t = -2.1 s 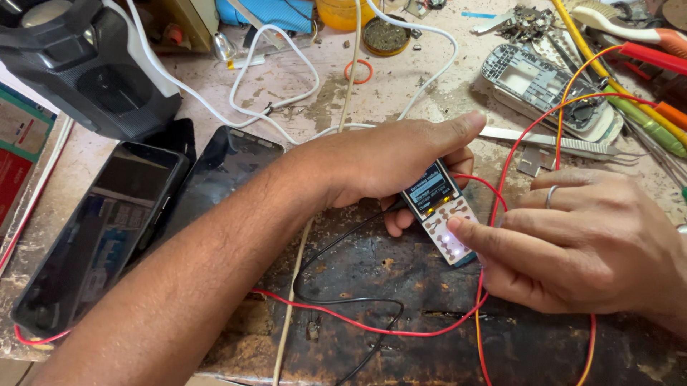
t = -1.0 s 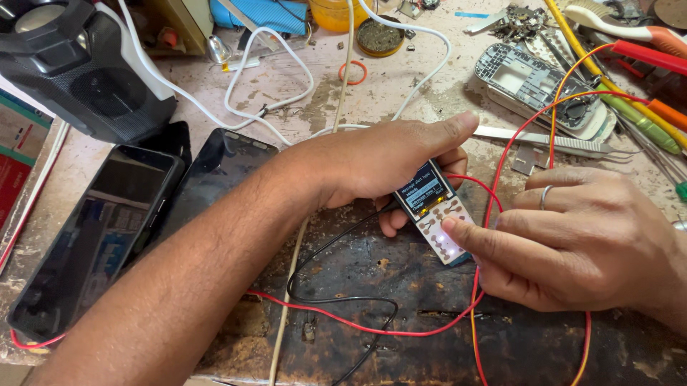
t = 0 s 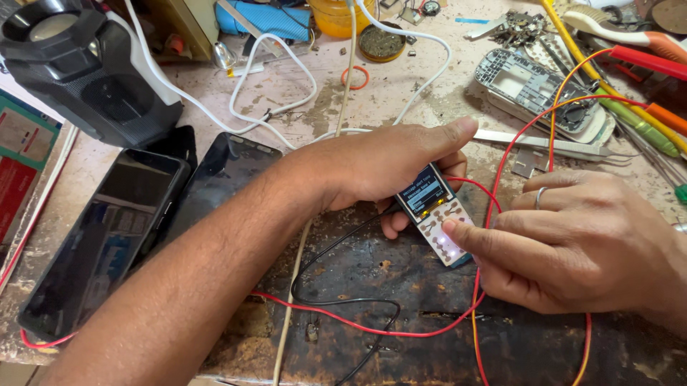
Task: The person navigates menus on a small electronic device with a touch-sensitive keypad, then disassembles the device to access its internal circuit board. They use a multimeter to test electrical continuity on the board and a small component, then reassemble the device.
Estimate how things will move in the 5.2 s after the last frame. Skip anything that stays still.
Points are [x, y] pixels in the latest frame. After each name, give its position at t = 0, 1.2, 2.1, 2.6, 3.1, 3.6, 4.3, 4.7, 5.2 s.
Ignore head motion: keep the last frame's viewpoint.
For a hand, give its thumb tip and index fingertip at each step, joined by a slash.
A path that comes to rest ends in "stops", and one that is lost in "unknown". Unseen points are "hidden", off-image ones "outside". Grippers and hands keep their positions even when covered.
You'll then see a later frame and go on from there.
left hand: [471, 117]/[440, 194] [472, 120]/[449, 188] [473, 122]/[448, 194] [472, 123]/[452, 192] [467, 123]/[447, 191] [468, 123]/[451, 192] [472, 121]/[441, 197] [472, 122]/[440, 195] [477, 141]/[445, 198]
right hand: [480, 263]/[446, 223] [481, 254]/[442, 220] [486, 260]/[449, 222] [476, 241]/[447, 217] [473, 253]/[445, 216] [474, 263]/[442, 226] [501, 241]/[473, 218] [546, 165]/[519, 144] [604, 68]/[599, 58]

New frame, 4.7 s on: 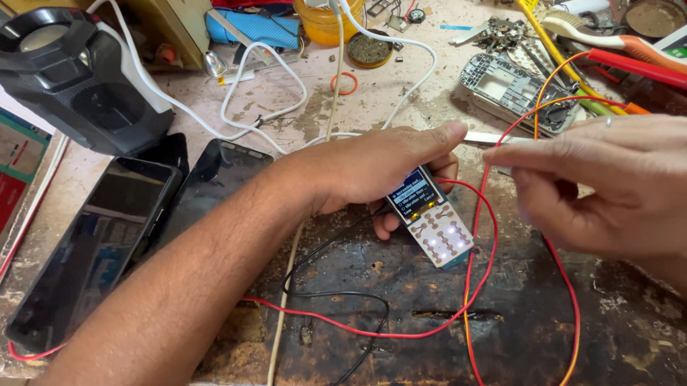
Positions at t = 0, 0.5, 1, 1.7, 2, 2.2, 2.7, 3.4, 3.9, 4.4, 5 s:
phone circuit board with lit screen and keypad: [429, 217] [430, 222] [429, 221] [430, 222] [432, 221] [432, 220] [431, 219] [432, 218] [450, 217] [468, 202] [489, 196]
grey phone inner frame: [517, 91] [517, 91] [517, 91] [514, 88] [519, 86] [520, 84] [533, 76] stops
left hand: [460, 123]/[432, 195] [465, 141]/[437, 198] [464, 139]/[434, 198] [465, 139]/[437, 199] [465, 138]/[434, 197] [461, 135]/[435, 197] [463, 131]/[435, 197] [463, 130]/[438, 195] [479, 121]/[453, 194] [494, 152]/[468, 181] [479, 282]/[476, 214]
right hand: [532, 163]/[506, 143] [586, 70]/[580, 60] [597, 106]/[575, 95] [575, 126]/[538, 106] [571, 130]/[542, 104] [572, 130]/[543, 100] [511, 169]/[496, 146] [504, 167]/[502, 141] [505, 177]/[486, 166] [541, 132]/[499, 140] [556, 116]/[499, 137]

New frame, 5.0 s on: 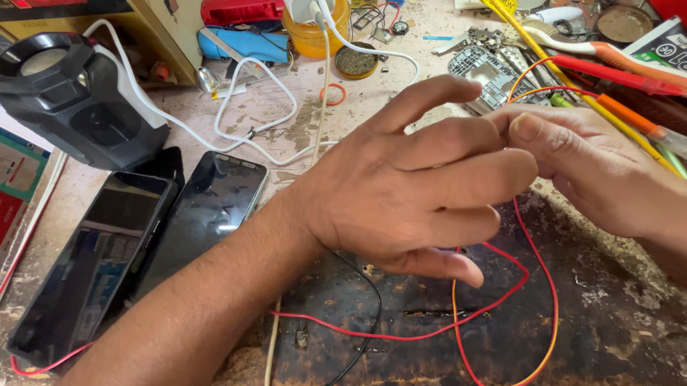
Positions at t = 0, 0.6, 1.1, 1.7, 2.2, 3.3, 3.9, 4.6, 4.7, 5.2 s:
phone circuit board with lit screen and keypad: [468, 195] [486, 190] [504, 197] [449, 172] [433, 159] [407, 122] [409, 132] [448, 175] [450, 178] [455, 187]
metal tweezers: [506, 150] [506, 150] [506, 150] [506, 150] [511, 155] [506, 174] [608, 76] [540, 146] [540, 142] [532, 146]
red multimeter probe with lead: [612, 74] [612, 74] [612, 74] [612, 74] [612, 74] [612, 74] [628, 17] [614, 62] stops
left hand: [463, 274]/[458, 212] [441, 198]/[483, 233] [469, 248]/[466, 212] [486, 228]/[429, 176] [475, 210]/[423, 155] [376, 23]/[381, 110] [363, 14]/[394, 119] [435, 63]/[436, 167] [437, 67]/[442, 174] [448, 76]/[451, 183]
right hand: [529, 122]/[481, 142] [574, 80]/[509, 102] [569, 62]/[561, 67] [595, 123]/[613, 115] [524, 182]/[527, 152] [526, 190]/[518, 166] [600, 100]/[591, 89] [476, 191]/[479, 152] [475, 198]/[481, 160] [475, 199]/[485, 189]

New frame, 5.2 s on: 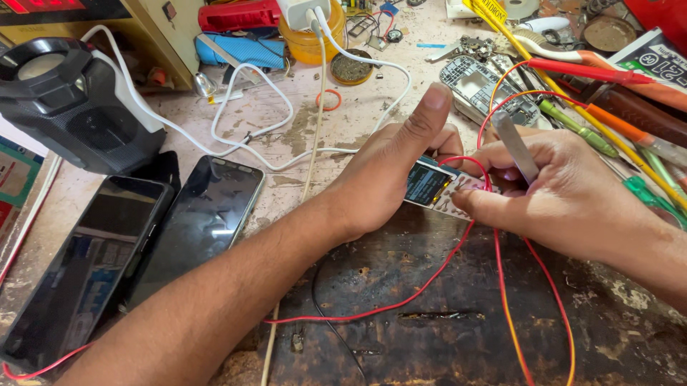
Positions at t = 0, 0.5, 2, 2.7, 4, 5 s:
phone circuit board with lit screen and keypad: [443, 190] [434, 183] [365, 93] [371, 97] [370, 94] [390, 117]
grey phone inner frame: [484, 92] [484, 92] [523, 107] [503, 147] [397, 300] [441, 234]
white phone back cover: hidden hidden [525, 117] [493, 163] [475, 136] [475, 136]
metal tweezers: [517, 150] [621, 75] [600, 70] [539, 130] [445, 276] [577, 138]
small black phone speaker: hidden hidden hidden [540, 161] [391, 233] hidden
left hand: [432, 82]/[439, 186] [418, 80]/[424, 172] [294, 17]/[345, 76] [303, 18]/[350, 85] [301, 12]/[350, 80] [342, 15]/[374, 100]
right hand: [463, 202]/[473, 192] [542, 119]/[502, 124] [550, 124]/[574, 113] [507, 196]/[518, 116] [444, 258]/[401, 266] [623, 56]/[514, 101]

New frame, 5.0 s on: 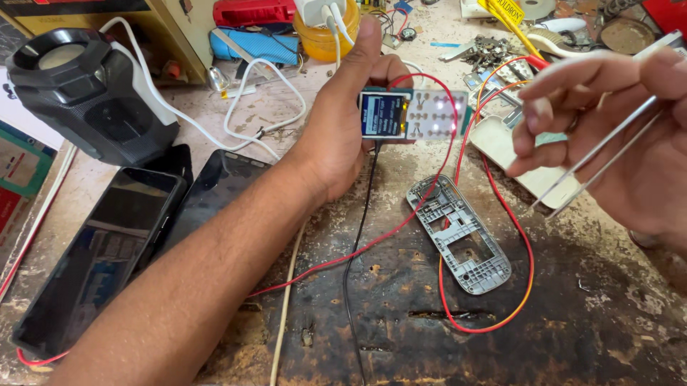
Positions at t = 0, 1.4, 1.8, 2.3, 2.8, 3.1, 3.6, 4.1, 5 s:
phone circuit board with lit screen and keypad: [411, 115] [527, 370] [523, 365] [519, 359] [514, 355] [515, 354] [509, 349] [522, 334] [432, 109]
grey phone inner frame: [458, 235] [450, 221] [448, 220] [449, 220] [444, 220] [447, 220] [434, 219] [452, 212] [453, 235]
metal tweezers: [612, 139] [566, 127] [545, 137] [560, 165] [551, 189] [542, 145] [564, 255] [564, 116] [502, 135]
small black phone speaker: hidden [428, 193] [428, 193] [428, 193] [428, 193] [426, 193] [420, 192] [438, 174] [388, 163]
left hand: [367, 11]/[395, 97] [540, 335]/[523, 364] [550, 333]/[519, 360] [561, 327]/[522, 353] [568, 321]/[518, 343] [571, 315]/[510, 338] [555, 299]/[519, 344] [543, 265]/[511, 317] [371, 30]/[406, 98]
right hand: [658, 58]/[538, 102] [471, 186]/[456, 172] [471, 199]/[463, 182] [474, 212]/[461, 194] [469, 214]/[463, 190] [471, 202]/[464, 179] [492, 251]/[460, 216] [491, 163]/[481, 148] [495, 148]/[506, 122]

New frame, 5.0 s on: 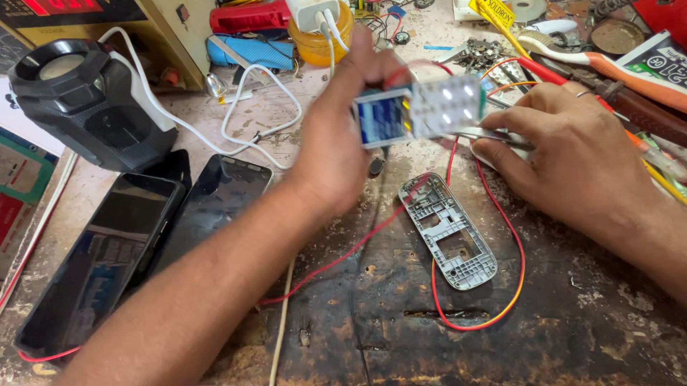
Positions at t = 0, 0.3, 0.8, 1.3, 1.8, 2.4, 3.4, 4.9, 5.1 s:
phone circuit board with lit screen and keypad: [416, 112] [441, 140] [360, 70] [377, 87] [387, 110] [411, 137] [443, 178] [471, 226] [472, 220]
metal tweezers: [488, 135] [476, 137] [453, 139] [426, 143] stops
small black phone speaker: [376, 166] [372, 168] [366, 172] [430, 122] [441, 109] [459, 86] hidden [434, 197] [439, 208]
left hand: [354, 36]/[391, 101] [403, 92]/[401, 124] [293, 23]/[325, 62] [311, 35]/[344, 80] [348, 45]/[375, 79] [389, 59]/[412, 111] [430, 251]/[437, 198] [442, 237]/[469, 275] [441, 246]/[465, 274]
right hand: [482, 148]/[493, 122] [470, 149]/[479, 109] [383, 184]/[381, 153] [439, 136]/[425, 107] [458, 123]/[414, 117] [429, 135]/[442, 80] [485, 168]/[455, 162] [451, 211]/[427, 192] [463, 204]/[445, 184]

